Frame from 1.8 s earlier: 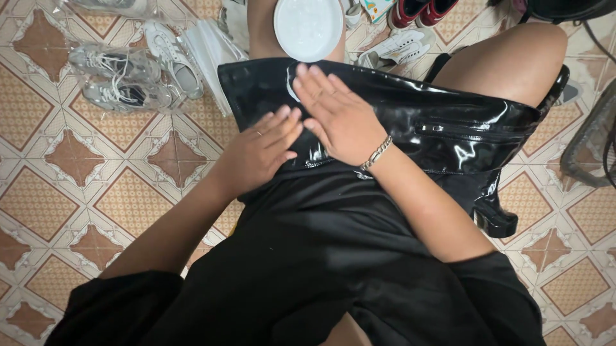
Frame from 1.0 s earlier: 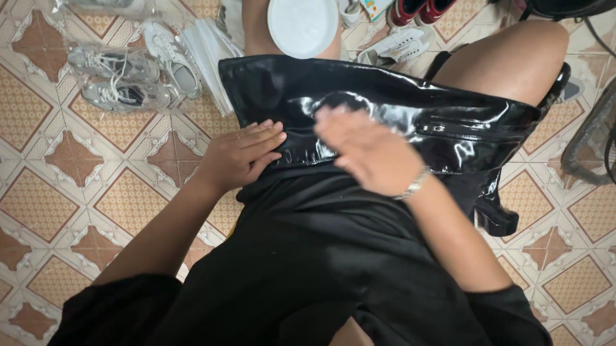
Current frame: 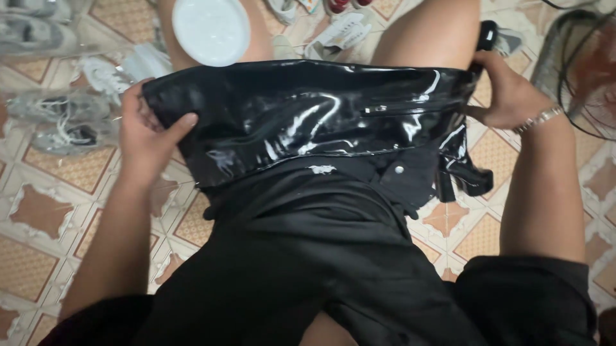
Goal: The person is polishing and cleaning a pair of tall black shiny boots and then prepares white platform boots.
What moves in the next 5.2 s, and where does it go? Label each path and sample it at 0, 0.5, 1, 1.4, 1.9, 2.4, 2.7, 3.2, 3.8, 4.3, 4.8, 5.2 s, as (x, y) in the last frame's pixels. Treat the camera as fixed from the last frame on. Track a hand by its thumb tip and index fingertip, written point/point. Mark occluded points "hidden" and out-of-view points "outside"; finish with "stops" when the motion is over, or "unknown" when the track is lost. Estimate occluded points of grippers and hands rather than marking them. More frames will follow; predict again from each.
tall glossy black platform boot: (342, 111) (373, 133) (354, 159) (379, 160) (372, 160) (353, 147) (346, 151) (340, 141) (338, 150) stops
left hand: (189, 115)/(152, 78) (155, 186)/(145, 175) (70, 178)/(90, 170) (122, 184)/(158, 172) (260, 137)/(235, 122) (240, 129)/(206, 104) (235, 130)/(203, 103) (239, 129)/(204, 105) (241, 125)/(201, 105) stops
right hand: (462, 115)/(471, 61) (486, 127)/(498, 120) (494, 170)/(498, 179) (414, 173)/(420, 173) (401, 197)/(426, 175) (238, 113)/(250, 81) (222, 105)/(212, 64) (389, 148)/(412, 154) (375, 180)/(396, 181) (395, 163)/(415, 134) (398, 156)/(415, 130) (393, 152)/(401, 130)

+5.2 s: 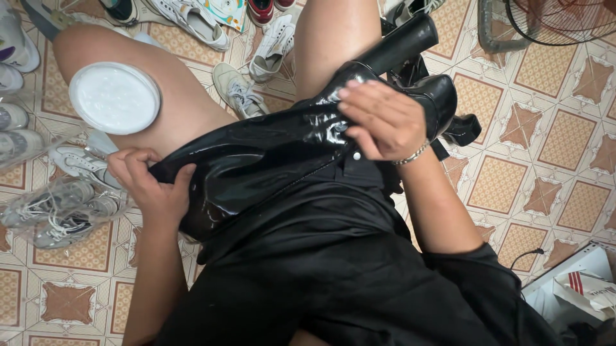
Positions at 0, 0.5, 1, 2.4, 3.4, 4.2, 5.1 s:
tall glossy black platform boot: (300, 142) (303, 144) (301, 140) (302, 141) (293, 147) (286, 150) (283, 133)
left hand: (197, 161)/(153, 160) (197, 162)/(154, 158) (195, 158)/(155, 156) (189, 161)/(152, 154) (193, 162)/(156, 161) (198, 178)/(157, 173) (193, 178)/(166, 163)
right hand: (346, 125)/(342, 101) (350, 139)/(344, 115) (351, 139)/(352, 108) (380, 148)/(402, 111) (325, 160)/(320, 122) (341, 115)/(383, 3) outside

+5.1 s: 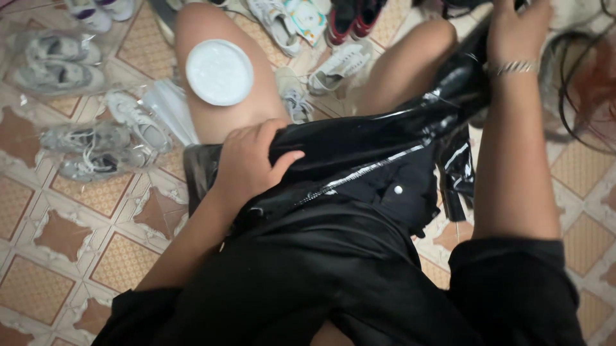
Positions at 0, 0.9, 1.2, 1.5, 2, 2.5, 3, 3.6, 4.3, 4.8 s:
tall glossy black platform boot: (371, 146) (362, 141) (355, 137) (363, 136) (361, 140) (365, 138) (364, 137) (364, 140) (362, 140) (367, 141)
left hand: (299, 151)/(283, 130) (303, 176)/(289, 130) (305, 170)/(289, 120) (291, 138)/(290, 119) (291, 130)/(290, 117) (294, 130)/(294, 119) (294, 129)/(292, 118) (292, 131)/(291, 120) stops
right hand: (506, 2)/outside (250, 135)/(237, 82) (329, 165)/(335, 131) (375, 170)/(396, 144) (395, 168)/(412, 142) (413, 165)/(417, 148) (428, 148)/(452, 123) (379, 184)/(391, 143) (362, 168)/(387, 113) (343, 179)/(355, 128)

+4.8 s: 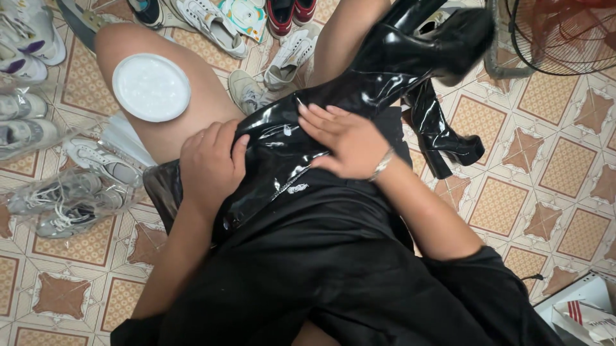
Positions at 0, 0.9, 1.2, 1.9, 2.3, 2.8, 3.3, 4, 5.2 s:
tall glossy black platform boot: (320, 120) (307, 120) (306, 125) (308, 127) (309, 133) (311, 132) (315, 127) (311, 132) (303, 127)
left hand: (245, 135)/(238, 122) (245, 136)/(240, 121) (251, 126)/(249, 113) (259, 119)/(251, 108) (255, 120)/(253, 110) (248, 118)/(252, 109) (251, 120)/(256, 112) (244, 122)/(254, 104) (245, 119)/(249, 103)
right hand: (309, 165)/(307, 110) (348, 155)/(332, 136) (366, 123)/(358, 96) (316, 138)/(317, 87) (328, 148)/(317, 111) (326, 164)/(310, 132) (300, 178)/(280, 147) (313, 180)/(297, 151) (308, 144)/(296, 101)

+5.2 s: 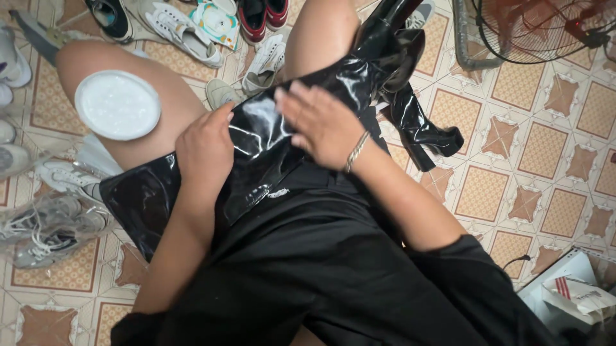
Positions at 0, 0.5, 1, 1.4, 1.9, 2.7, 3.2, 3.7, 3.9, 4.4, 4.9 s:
tall glossy black platform boot: (287, 125) (283, 126) (278, 125) (274, 121) (276, 121) (267, 126) (243, 118) (223, 108) stops
left hand: (229, 119)/(233, 104) (222, 116)/(225, 99) (218, 114)/(224, 97) (218, 113)/(219, 95) (217, 114)/(219, 96) (122, 174)/(108, 171) (76, 148)/(84, 145) (60, 120)/(59, 116) (69, 120)/(64, 117) (62, 122)/(45, 111) unknown
right hand: (292, 142)/(278, 101) (274, 139)/(260, 99) (295, 165)/(275, 144) (285, 181)/(266, 173) (268, 188)/(249, 183) (137, 155)/(65, 121) (141, 203)/(100, 176) (154, 178)/(125, 164) (179, 191)/(146, 177) (199, 191)/(175, 185) (217, 182)/(190, 173)

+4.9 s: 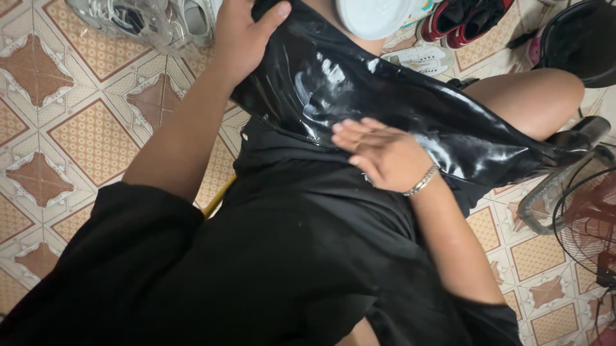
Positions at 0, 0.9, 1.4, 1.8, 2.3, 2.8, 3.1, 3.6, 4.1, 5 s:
right hand: (347, 162)/(333, 136) (331, 126)/(350, 64) (313, 117)/(336, 47) (326, 151)/(313, 107) (272, 152)/(265, 89) (228, 99)/(241, 12) (260, 134)/(261, 72) (286, 132)/(272, 95) (294, 139)/(272, 112) (391, 94)/(407, 61)

